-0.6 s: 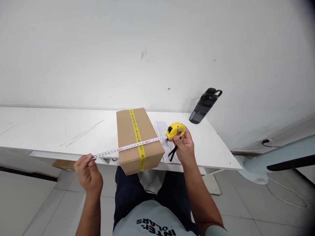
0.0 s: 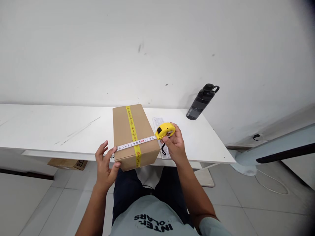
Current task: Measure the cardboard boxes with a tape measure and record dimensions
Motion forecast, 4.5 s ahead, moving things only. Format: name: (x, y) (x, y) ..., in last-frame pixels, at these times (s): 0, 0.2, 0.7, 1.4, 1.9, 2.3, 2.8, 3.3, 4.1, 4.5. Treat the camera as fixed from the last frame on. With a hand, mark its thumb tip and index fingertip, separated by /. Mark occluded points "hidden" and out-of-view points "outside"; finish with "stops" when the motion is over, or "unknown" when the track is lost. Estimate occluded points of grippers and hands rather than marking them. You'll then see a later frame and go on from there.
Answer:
cardboard box with yellow tape: (134, 136) (135, 135) (131, 126) stops
yellow tape measure: (165, 130) (165, 130) (164, 166) (173, 157) (167, 157) stops
red and black pen: (171, 132) (171, 132) (171, 132) (171, 132) (185, 135) (182, 136) stops
left hand: (118, 162)/(116, 148) (118, 156)/(115, 147) (139, 176)/(141, 178) (176, 164)/(173, 150) (172, 165)/(169, 152) stops
right hand: (163, 136)/(168, 122) (162, 135)/(171, 120) (165, 175)/(164, 160) (179, 131)/(178, 127) (175, 129)/(173, 132) (171, 132)/(173, 139) stops

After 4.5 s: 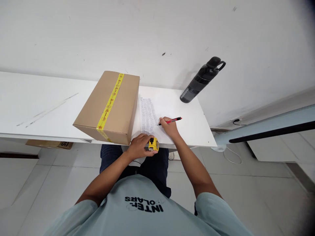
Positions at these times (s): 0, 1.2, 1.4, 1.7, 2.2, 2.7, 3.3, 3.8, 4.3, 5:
yellow tape measure: (153, 144) (153, 145) (155, 145) (155, 165) (137, 160) (153, 156) (141, 137) (144, 123) (149, 122) (140, 125)
red and black pen: (170, 121) (172, 121) (171, 122) (153, 122) (150, 121) stops
left hand: (155, 152)/(154, 138) (156, 153)/(155, 138) (159, 156)/(157, 138) (156, 186)/(156, 150) (138, 176)/(133, 148) (80, 164)/(79, 160) (56, 103)/(58, 101) (71, 129)/(78, 124) (79, 136)/(78, 125) (83, 137)/(70, 127)
right hand: (160, 118)/(161, 125) (163, 116)/(162, 123) (164, 115)/(161, 118) (161, 121)/(156, 115) (141, 167)/(133, 158) (152, 157)/(153, 155) (132, 142)/(140, 132) (137, 129)/(139, 122) (143, 128)/(144, 119) (136, 132)/(138, 122)

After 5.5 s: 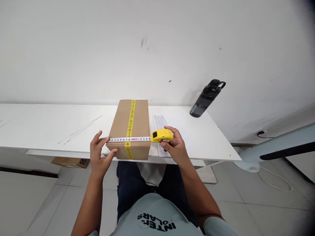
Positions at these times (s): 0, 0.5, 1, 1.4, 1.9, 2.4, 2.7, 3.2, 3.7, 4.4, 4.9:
cardboard box with yellow tape: (130, 128) (130, 128) (130, 128) (130, 128) (125, 126) (118, 126) (125, 125) (131, 125) stops
yellow tape measure: (162, 136) (163, 136) (165, 145) (176, 165) (179, 156) (177, 152) (170, 150) (158, 153) (195, 128) (174, 123) (174, 122)
left hand: (116, 147)/(109, 138) (116, 147)/(109, 138) (108, 153)/(111, 150) (164, 175)/(161, 170) (130, 142)/(137, 137) (94, 142)/(88, 131) (98, 137)/(95, 127) (147, 163)/(155, 159) (70, 136)/(67, 130) (96, 138)/(96, 127) (90, 133)/(94, 126)
right hand: (160, 142)/(163, 130) (163, 143)/(164, 134) (169, 153)/(166, 142) (186, 170)/(174, 160) (178, 154)/(169, 152) (180, 147)/(168, 146) (178, 151)/(166, 155) (158, 162)/(155, 159) (193, 136)/(189, 132) (170, 129)/(172, 123) (171, 128)/(171, 122)

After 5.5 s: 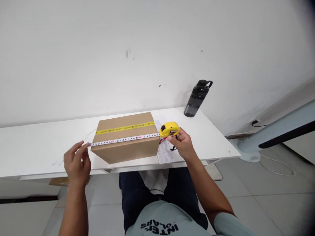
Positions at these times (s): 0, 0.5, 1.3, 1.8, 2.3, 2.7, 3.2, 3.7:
cardboard box with yellow tape: (126, 136) (126, 136) (126, 136) (126, 136) (126, 140) (133, 151) stops
yellow tape measure: (169, 130) (168, 130) (167, 163) (162, 162) (167, 152) (181, 153) (181, 142) (172, 157)
left hand: (85, 151)/(88, 144) (97, 154)/(93, 144) (129, 188)/(121, 179) (108, 174)/(96, 166) (107, 167)/(105, 162) (102, 170)/(94, 164) (87, 175)/(86, 167) (99, 178)/(105, 163)
right hand: (166, 137)/(167, 130) (167, 136)/(167, 130) (169, 167)/(165, 162) (163, 164)/(164, 163) (172, 151)/(167, 155) (189, 152)/(169, 149) (188, 145)/(177, 141) (176, 155)/(170, 159)

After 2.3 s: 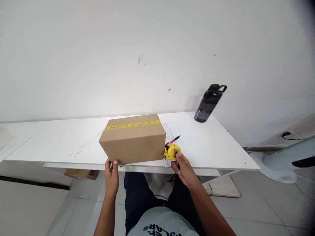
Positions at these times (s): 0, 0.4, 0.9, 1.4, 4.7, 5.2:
cardboard box with yellow tape: (133, 138) (138, 148) (137, 148) (139, 147) (133, 130) (133, 130)
yellow tape measure: (172, 153) (185, 155) (186, 144) (177, 158) (156, 131) (163, 179)
left hand: (115, 161)/(113, 156) (110, 162)/(104, 157) (97, 165)/(97, 159) (107, 169)/(113, 157) (116, 143)/(114, 143) (156, 172)/(156, 174)
right hand: (177, 153)/(172, 157) (193, 154)/(174, 150) (193, 147)/(183, 143) (181, 156)/(174, 161) unknown

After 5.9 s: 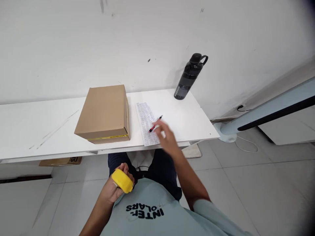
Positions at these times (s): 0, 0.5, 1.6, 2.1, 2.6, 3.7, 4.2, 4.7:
yellow tape measure: (122, 181) (107, 210) (116, 199) (120, 191) (121, 192) stops
red and black pen: (156, 124) (155, 125) (167, 122) stops
left hand: (123, 163)/(123, 173) (124, 178)/(124, 185) (126, 179)/(129, 181) (125, 175)/(127, 175) (127, 175)/(128, 178) (129, 176)/(130, 177) stops
right hand: (155, 129)/(153, 117) (164, 123)/(156, 119) (156, 126)/(157, 128) (157, 127)/(157, 129) (157, 127)/(157, 129) (158, 126)/(159, 128) stops

